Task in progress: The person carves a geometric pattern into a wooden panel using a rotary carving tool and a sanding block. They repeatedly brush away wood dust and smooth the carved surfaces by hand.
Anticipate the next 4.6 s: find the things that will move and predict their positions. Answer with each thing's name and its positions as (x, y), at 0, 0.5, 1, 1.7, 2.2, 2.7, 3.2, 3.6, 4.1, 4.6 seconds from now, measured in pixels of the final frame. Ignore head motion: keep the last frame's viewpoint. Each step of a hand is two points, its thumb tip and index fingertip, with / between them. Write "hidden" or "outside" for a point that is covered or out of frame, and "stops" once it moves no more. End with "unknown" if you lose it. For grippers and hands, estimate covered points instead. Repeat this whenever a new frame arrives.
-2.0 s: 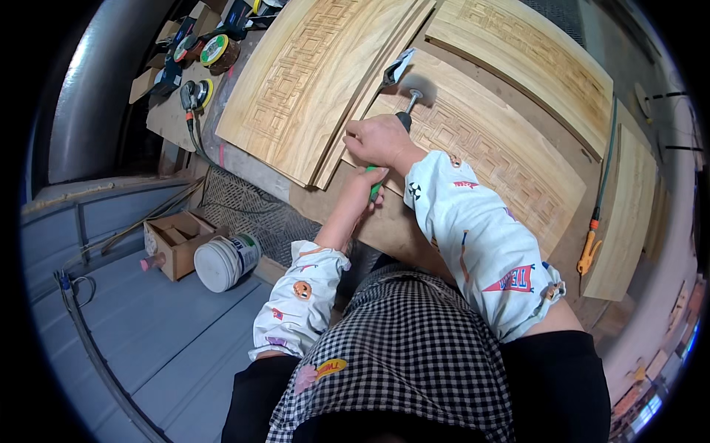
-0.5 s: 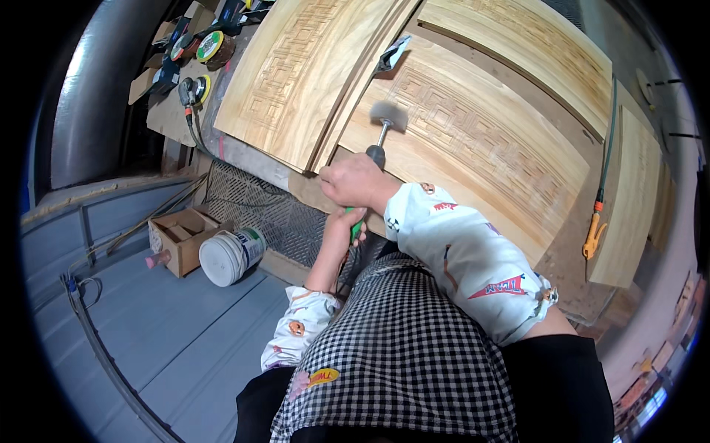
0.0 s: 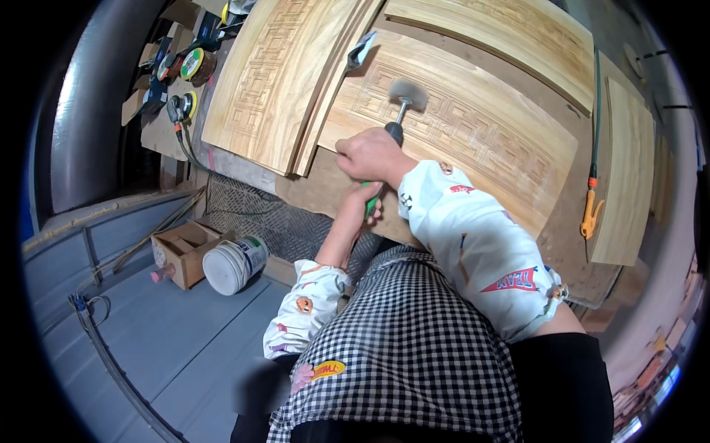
green rotary tool with brush head: (384, 158) (413, 182) (377, 189) (421, 184) (443, 188) (468, 197) (505, 178) (475, 199) (404, 187) (341, 190)
folded blue-gray sandpaper disc: (361, 51) (361, 51) (361, 51) (361, 51) (361, 51) (361, 51) (361, 51) (361, 51) (361, 51) (376, 52)
left hand: (376, 183)/(378, 190) (398, 203)/(397, 210) (376, 216)/(379, 223) (411, 212)/(411, 218) (429, 213)/(428, 215) (450, 219)/(443, 222) (483, 199)/(472, 201) (456, 219)/(448, 219) (398, 218)/(400, 221) (346, 214)/(346, 214)
right hand: (342, 157)/(351, 157) (368, 171)/(376, 173) (338, 192)/(348, 191) (384, 176)/(389, 177) (406, 172)/(412, 175) (439, 173)/(444, 179) (488, 150)/(486, 154) (452, 173)/(455, 181) (364, 186)/(370, 187) (376, 69)/(378, 60)

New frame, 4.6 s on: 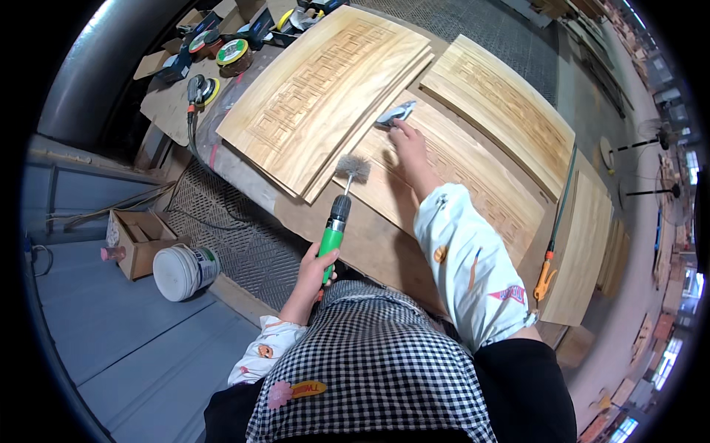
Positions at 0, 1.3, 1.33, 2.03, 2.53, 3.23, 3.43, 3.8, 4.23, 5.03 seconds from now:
green rotary tool with brush head: (335, 227) (327, 238) (326, 238) (332, 239) (349, 217) (347, 194) (355, 199) (367, 184) (374, 177) (400, 207)
folded blue-gray sandpaper disc: (396, 114) (483, 139) (485, 144) (490, 163) (496, 169) stops
left hand: (337, 250)/(334, 250) (331, 265)/(328, 257) (331, 264)/(328, 258) (340, 264)/(335, 264) (347, 245)/(345, 249) (345, 220)/(344, 227) (349, 218)/(346, 225) (364, 207)/(361, 212) (368, 196)/(366, 207) (389, 224)/(385, 234)
right hand: (392, 129)/(394, 121) (489, 142)/(489, 136) (489, 145)/(490, 141) (486, 156)/(494, 148) (311, 213)/(321, 212) (311, 190)/(320, 192) (319, 186)/(326, 190) (334, 173)/(339, 177) (341, 164)/(345, 167) (369, 185)/(373, 191)

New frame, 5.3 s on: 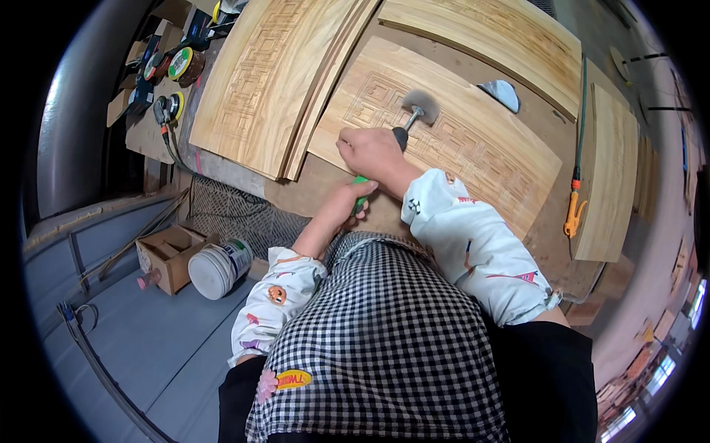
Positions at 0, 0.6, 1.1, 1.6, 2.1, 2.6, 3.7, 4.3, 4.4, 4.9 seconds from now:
green rotary tool with brush head: (383, 158) (369, 180) (342, 149) (335, 177) (332, 173) (375, 190) (410, 174) (457, 195) (468, 198) (453, 199)
left hand: (371, 180)/(369, 191) (360, 199)/(360, 203) (344, 174)/(345, 183) (336, 201)/(335, 210) (338, 203)/(341, 209) (379, 221)/(378, 223) (407, 206)/(405, 212) (450, 213)/(448, 225) (460, 218)/(457, 230) (447, 227)/(446, 236)
right hand: (338, 141)/(345, 146) (327, 164)/(333, 166) (304, 144)/(306, 144) (299, 172)/(304, 171) (297, 174)/(300, 170) (337, 187)/(337, 183) (375, 163)/(374, 148) (424, 162)/(425, 153) (435, 167)/(434, 160) (421, 186)/(426, 189)

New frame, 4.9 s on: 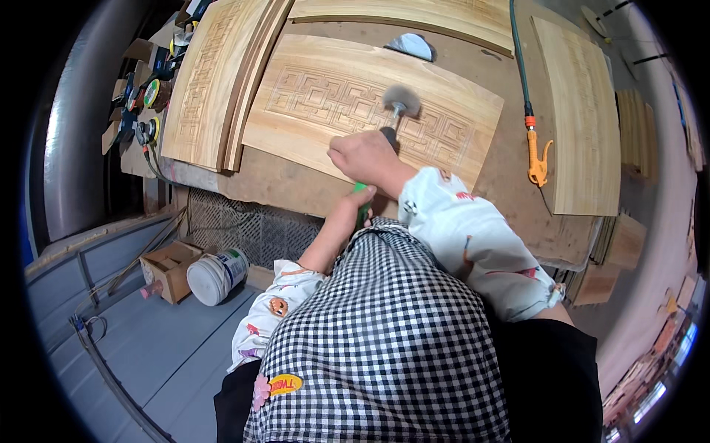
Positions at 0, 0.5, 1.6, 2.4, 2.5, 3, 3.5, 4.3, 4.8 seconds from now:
green rotary tool with brush head: (375, 162) (374, 199) (420, 183) (396, 179) (371, 176) (285, 210) (223, 180) (198, 108) (198, 105)
left hand: (373, 191)/(377, 203) (366, 221)/(370, 224) (403, 203)/(397, 207) (387, 200)/(377, 189) (369, 201)/(362, 192) (294, 237)/(296, 229) (235, 207)/(239, 201) (203, 132)/(197, 125) (205, 134)/(197, 121)
right hand: (335, 153)/(345, 156) (330, 184)/(340, 186) (381, 157)/(385, 160) (418, 161)/(429, 133) (434, 166)/(455, 134) (376, 132)/(390, 96) (367, 133)/(389, 103) (340, 124)/(352, 98) (337, 133)/(349, 106)

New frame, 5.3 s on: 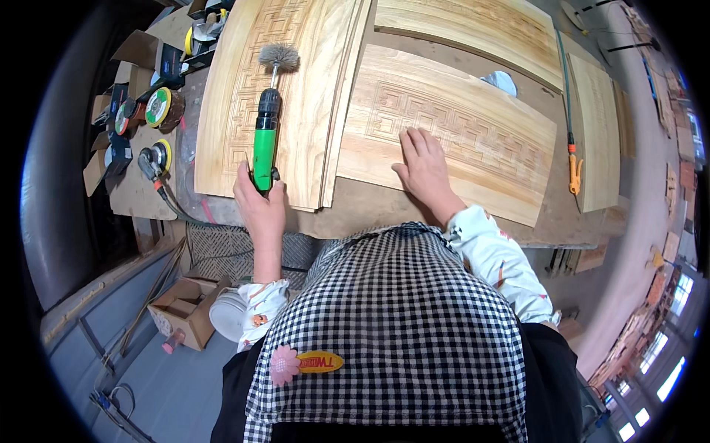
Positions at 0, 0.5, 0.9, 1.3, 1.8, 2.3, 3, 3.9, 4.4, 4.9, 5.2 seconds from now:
folded blue-gray sandpaper disc: (500, 83) (500, 83) (500, 83) (500, 83) (500, 83) (500, 77) (437, 184) (436, 155) (434, 142) (437, 136) (438, 129)
left hand: (278, 183)/(243, 162) (279, 182)/(245, 162) (277, 178)/(242, 161) (307, 183)/(282, 163) (387, 148)/(376, 126) (383, 150)/(374, 131) (436, 176)/(437, 168) (436, 154)/(428, 158) (430, 144)/(429, 145) (432, 137)/(429, 137) (433, 132)/(428, 132)
right hand: (398, 165)/(408, 132) (418, 174)/(439, 142) (431, 173)/(443, 143) (427, 167)/(440, 138) (489, 102)/(502, 86) (492, 88)/(498, 83) (472, 190)/(479, 163) (528, 179)/(546, 175) (513, 181)/(536, 177) (515, 177)/(536, 175) (515, 175)/(537, 173)

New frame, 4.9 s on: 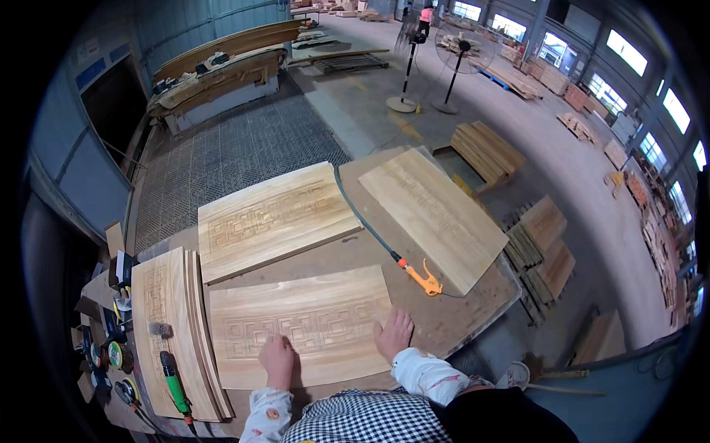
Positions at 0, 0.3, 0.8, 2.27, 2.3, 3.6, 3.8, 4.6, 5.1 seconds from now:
folded blue-gray sandpaper disc: (282, 342) (282, 336) (296, 369) (343, 348) (344, 348) (352, 358) (355, 360) (343, 361) (345, 363)
left hand: (283, 343)/(281, 344) (283, 338)/(280, 341) (295, 351)/(292, 354) (324, 344)/(321, 332) (327, 344)/(322, 331) (333, 356)/(341, 348) (336, 357)/(343, 350) (322, 345)/(325, 343) (328, 348)/(330, 347)
right hand: (376, 326)/(394, 309) (375, 323)/(394, 306) (372, 323)/(389, 303) (353, 328)/(346, 324) (353, 329)/(347, 325) (344, 322)/(336, 331) (343, 326)/(338, 334) (340, 340)/(334, 342) (342, 353)/(336, 347)

